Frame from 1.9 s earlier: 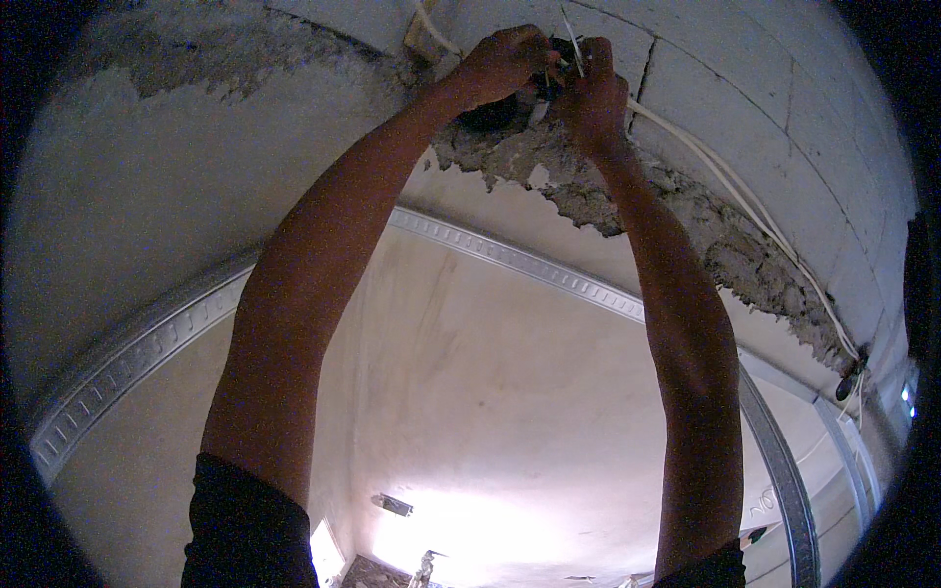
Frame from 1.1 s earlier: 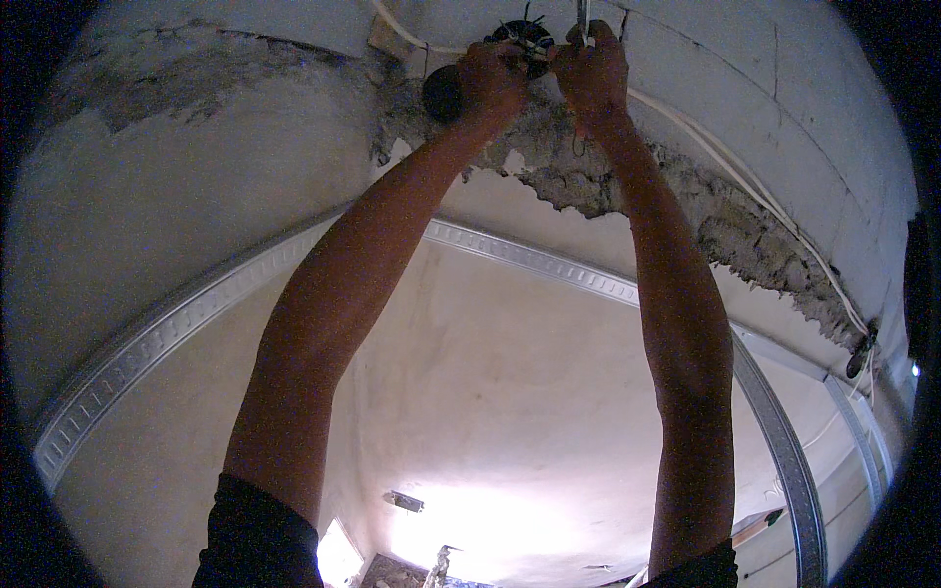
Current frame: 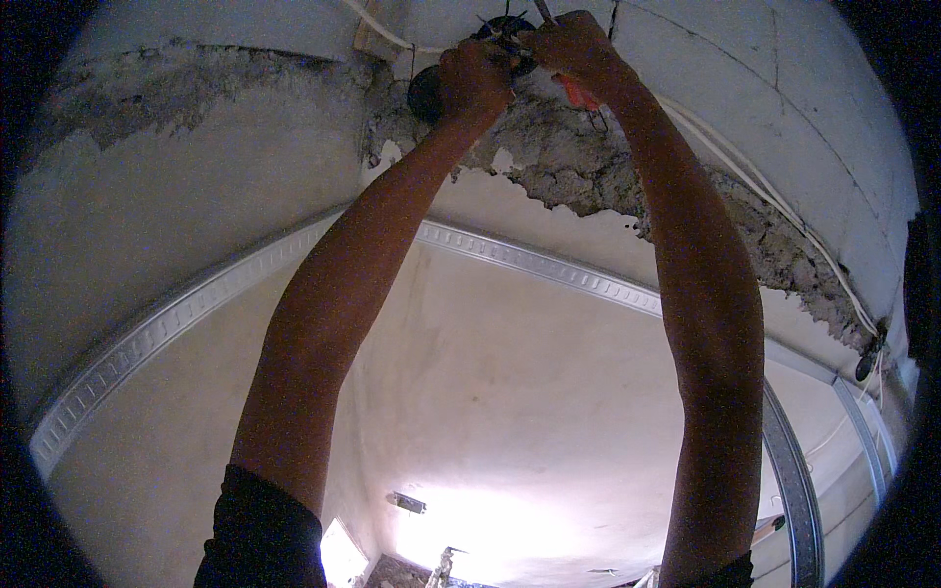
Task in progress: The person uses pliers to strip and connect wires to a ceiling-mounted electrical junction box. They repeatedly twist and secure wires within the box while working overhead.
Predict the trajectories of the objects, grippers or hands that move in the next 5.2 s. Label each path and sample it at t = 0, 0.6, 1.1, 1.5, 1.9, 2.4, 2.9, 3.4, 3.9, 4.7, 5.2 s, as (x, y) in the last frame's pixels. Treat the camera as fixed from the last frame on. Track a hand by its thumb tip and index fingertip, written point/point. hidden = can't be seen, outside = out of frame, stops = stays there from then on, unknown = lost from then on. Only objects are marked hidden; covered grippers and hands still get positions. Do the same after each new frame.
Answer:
red-handled pliers: (563, 56) (560, 79) (579, 76) (562, 29) (572, 36) (560, 45) (555, 36) (563, 44) (564, 37) stops
left hand: (504, 68)/(490, 62) (498, 58)/(499, 56) (503, 58)/(500, 49) (507, 55)/(507, 40) (511, 44)/(504, 49) (502, 31)/(500, 49) (498, 47)/(487, 49) (498, 55)/(510, 54) (495, 55)/(506, 47) (504, 60)/(497, 51) (503, 65)/(499, 58)
right hand: (521, 43)/(544, 45) (527, 64)/(559, 81) (540, 63)/(558, 64) (535, 17)/(546, 24) (535, 26)/(536, 24) (543, 64)/(539, 66) (542, 43)/(553, 37) (525, 49)/(545, 43) (518, 27)/(534, 35) (529, 11)/(545, 23) (528, 21)/(549, 39)

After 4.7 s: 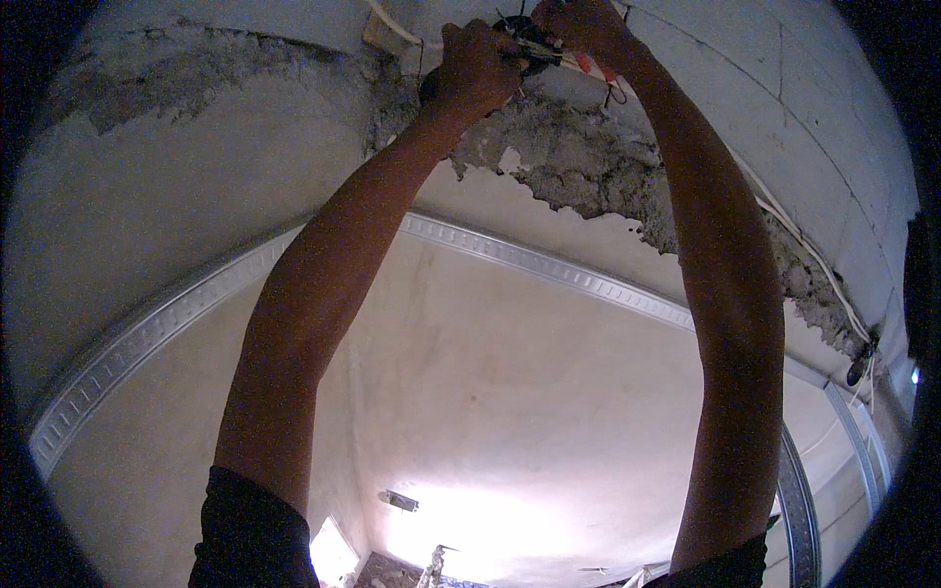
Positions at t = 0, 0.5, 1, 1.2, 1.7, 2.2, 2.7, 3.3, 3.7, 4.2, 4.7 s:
red-handled pliers: (576, 35) (577, 41) (569, 51) (566, 54) (572, 56) (570, 45) (574, 33) (565, 35) (582, 47) (601, 73) (601, 63)
bunch of electrical wire ends: (531, 44) (525, 45) (524, 46) (521, 46) (518, 43) (521, 53) (524, 38) (522, 40) (540, 48) (552, 42) (537, 38)
left hand: (515, 62)/(508, 53) (513, 67)/(509, 60) (514, 38)/(505, 33) (525, 25)/(510, 14) (515, 40)/(506, 44) (510, 74)/(501, 68) (518, 27)/(512, 32) (519, 37)/(512, 33) (535, 41)/(529, 33) (539, 14)/(534, 18) (534, 18)/(536, 21)
right hand: (541, 15)/(556, 27) (540, 24)/(560, 43) (536, 37)/(550, 55) (529, 37)/(543, 51) (539, 40)/(537, 43) (538, 37)/(551, 43) (552, 42)/(577, 41) (532, 29)/(557, 47) (558, 20)/(569, 43) (563, 58)/(581, 70) (583, 61)/(607, 63)

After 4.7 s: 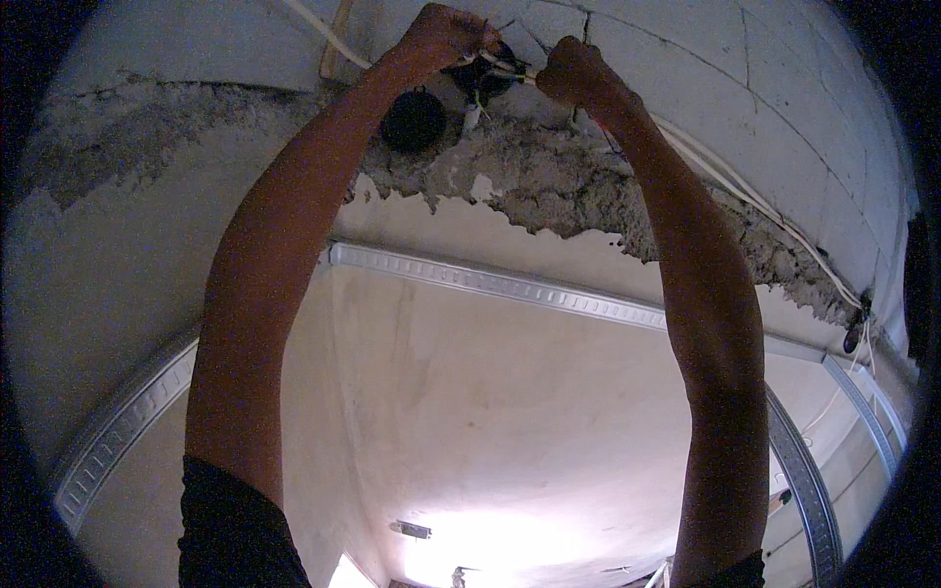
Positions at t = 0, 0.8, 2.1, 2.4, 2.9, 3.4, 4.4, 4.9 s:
red-handled pliers: (562, 76) (550, 83) (544, 92) (552, 95) (575, 71) (562, 59) (555, 101) (552, 96)
bunch of electrical wire ends: (497, 59) (504, 63) (512, 74) (523, 80) (510, 73) stops
left hand: (493, 38)/(495, 42) (496, 51)/(509, 48) (521, 55)/(517, 59) (519, 62)/(513, 64) (509, 49)/(499, 57) (514, 58)/(518, 63) (511, 58)/(505, 63) (506, 61)/(509, 61)
right hand: (545, 76)/(569, 76) (532, 82)/(547, 83) (522, 101)/(554, 115) (526, 96)/(550, 112) (526, 68)/(553, 78) (542, 65)/(549, 63) (540, 103)/(557, 100) (535, 98)/(549, 90)

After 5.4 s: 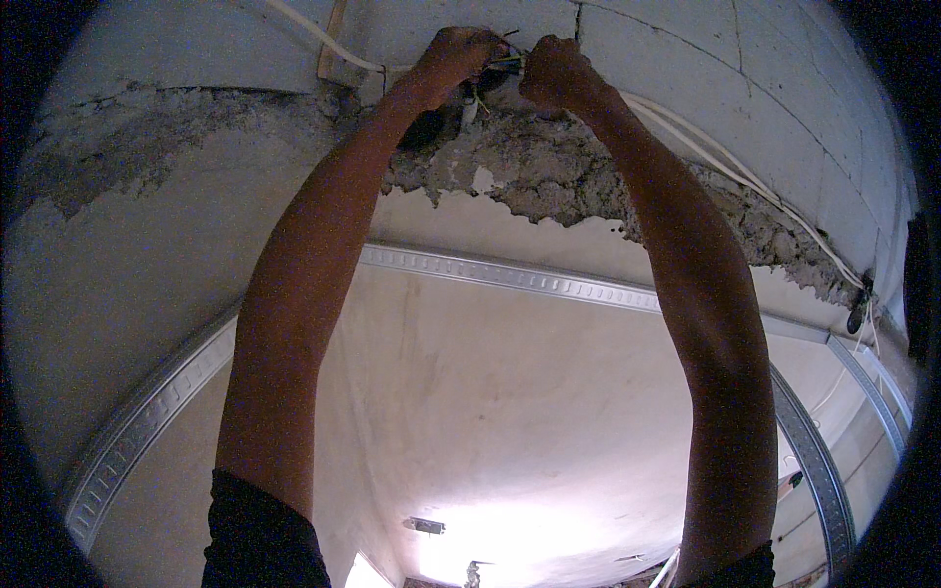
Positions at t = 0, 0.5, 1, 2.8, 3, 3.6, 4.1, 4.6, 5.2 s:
red-handled pliers: (550, 81) (551, 81) (543, 88) (553, 45) (550, 50) (549, 41) (548, 52) (545, 57) (514, 65)
bunch of electrical wire ends: (506, 60) (510, 60) (512, 62) (504, 61) (491, 60) (488, 61) (494, 63) (490, 60) (466, 65)
left hand: (503, 47)/(506, 54) (522, 51)/(512, 57) (533, 51)/(514, 58) (497, 74)/(496, 55) (457, 55)/(456, 59) (436, 44)/(444, 30) (474, 68)/(480, 58) (478, 62)/(461, 62) (459, 59)/(459, 49)
right hand: (533, 83)/(549, 76) (527, 76)/(554, 69) (528, 93)/(549, 98) (522, 41)/(514, 38) (508, 41)/(510, 44) (496, 40)/(518, 40) (493, 50)/(510, 45) (499, 50)/(518, 55) (449, 57)/(487, 58)

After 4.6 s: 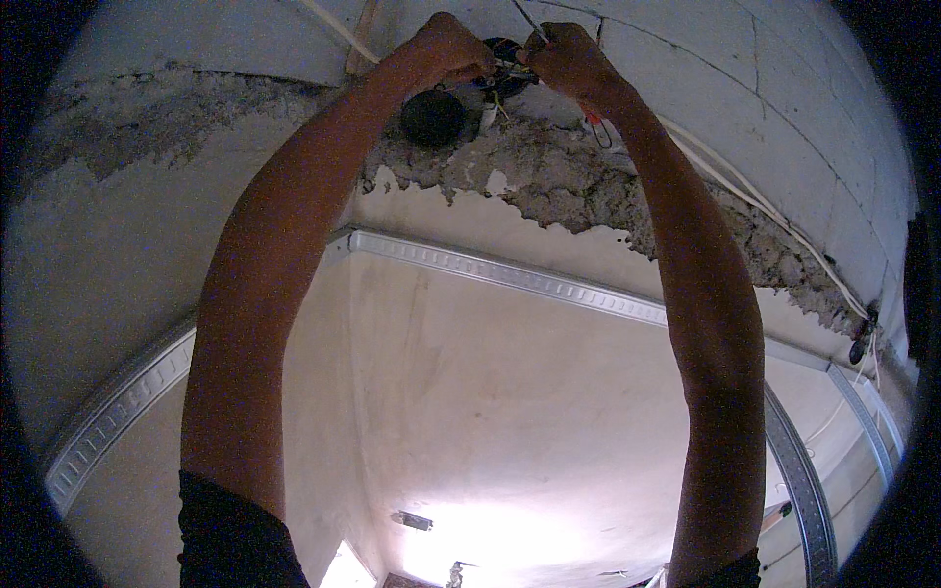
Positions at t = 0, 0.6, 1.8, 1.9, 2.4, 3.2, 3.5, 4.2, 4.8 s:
red-handled pliers: (562, 65) (531, 72) (563, 44) (560, 47) (548, 54) (546, 55) (544, 51) (544, 52) (565, 54)
bunch of electrical wire ends: (507, 65) (485, 68) (508, 56) (508, 56) (505, 61) (503, 60) (505, 61) (504, 60) (518, 57)
left hand: (496, 66)/(479, 65) (478, 63)/(479, 53) (490, 36)/(476, 37) (487, 32)/(474, 35) (492, 43)/(491, 48) (475, 63)/(479, 59) (480, 69)/(492, 58) stops
right hand: (517, 56)/(535, 62) (468, 60)/(504, 62) (535, 44)/(558, 45) (531, 43)/(548, 48) (513, 42)/(522, 52) (533, 63)/(545, 66) (534, 61)/(546, 65) (535, 58)/(547, 59) (544, 47)/(562, 49)

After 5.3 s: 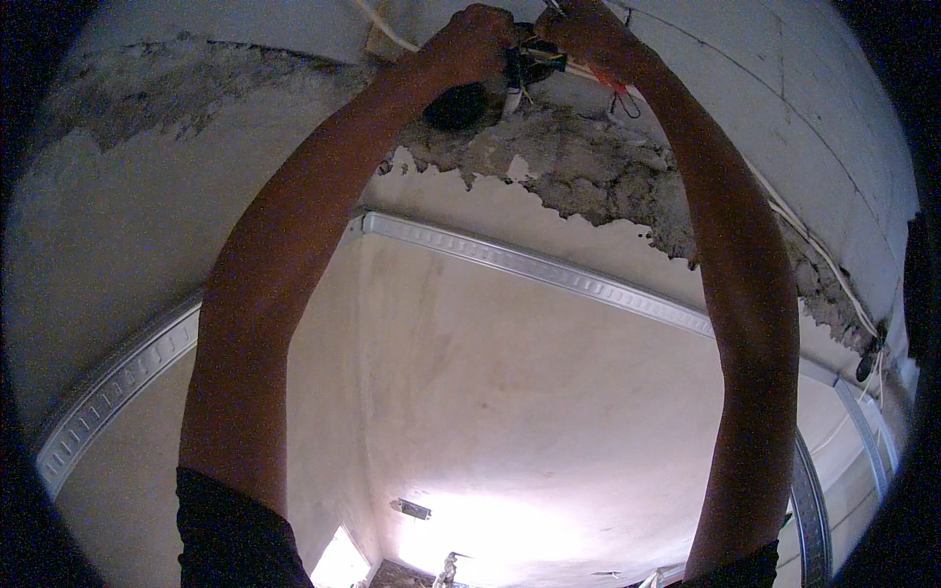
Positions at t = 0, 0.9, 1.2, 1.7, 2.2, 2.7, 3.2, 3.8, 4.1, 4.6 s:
left hand: (499, 47)/(498, 40) (498, 40)/(494, 47) (491, 42)/(488, 43) (502, 46)/(500, 44) (502, 53)/(505, 43) (513, 46)/(512, 43) (512, 52)/(505, 49) (510, 47)/(514, 41) (519, 44)/(522, 38) (513, 47)/(514, 39)
right hand: (546, 32)/(562, 39) (543, 24)/(551, 29) (550, 21)/(556, 22) (551, 28)/(561, 32) (552, 20)/(562, 29) (551, 28)/(564, 31) (549, 31)/(561, 36) (548, 33)/(572, 43) (545, 39)/(566, 49) (558, 50)/(576, 62)

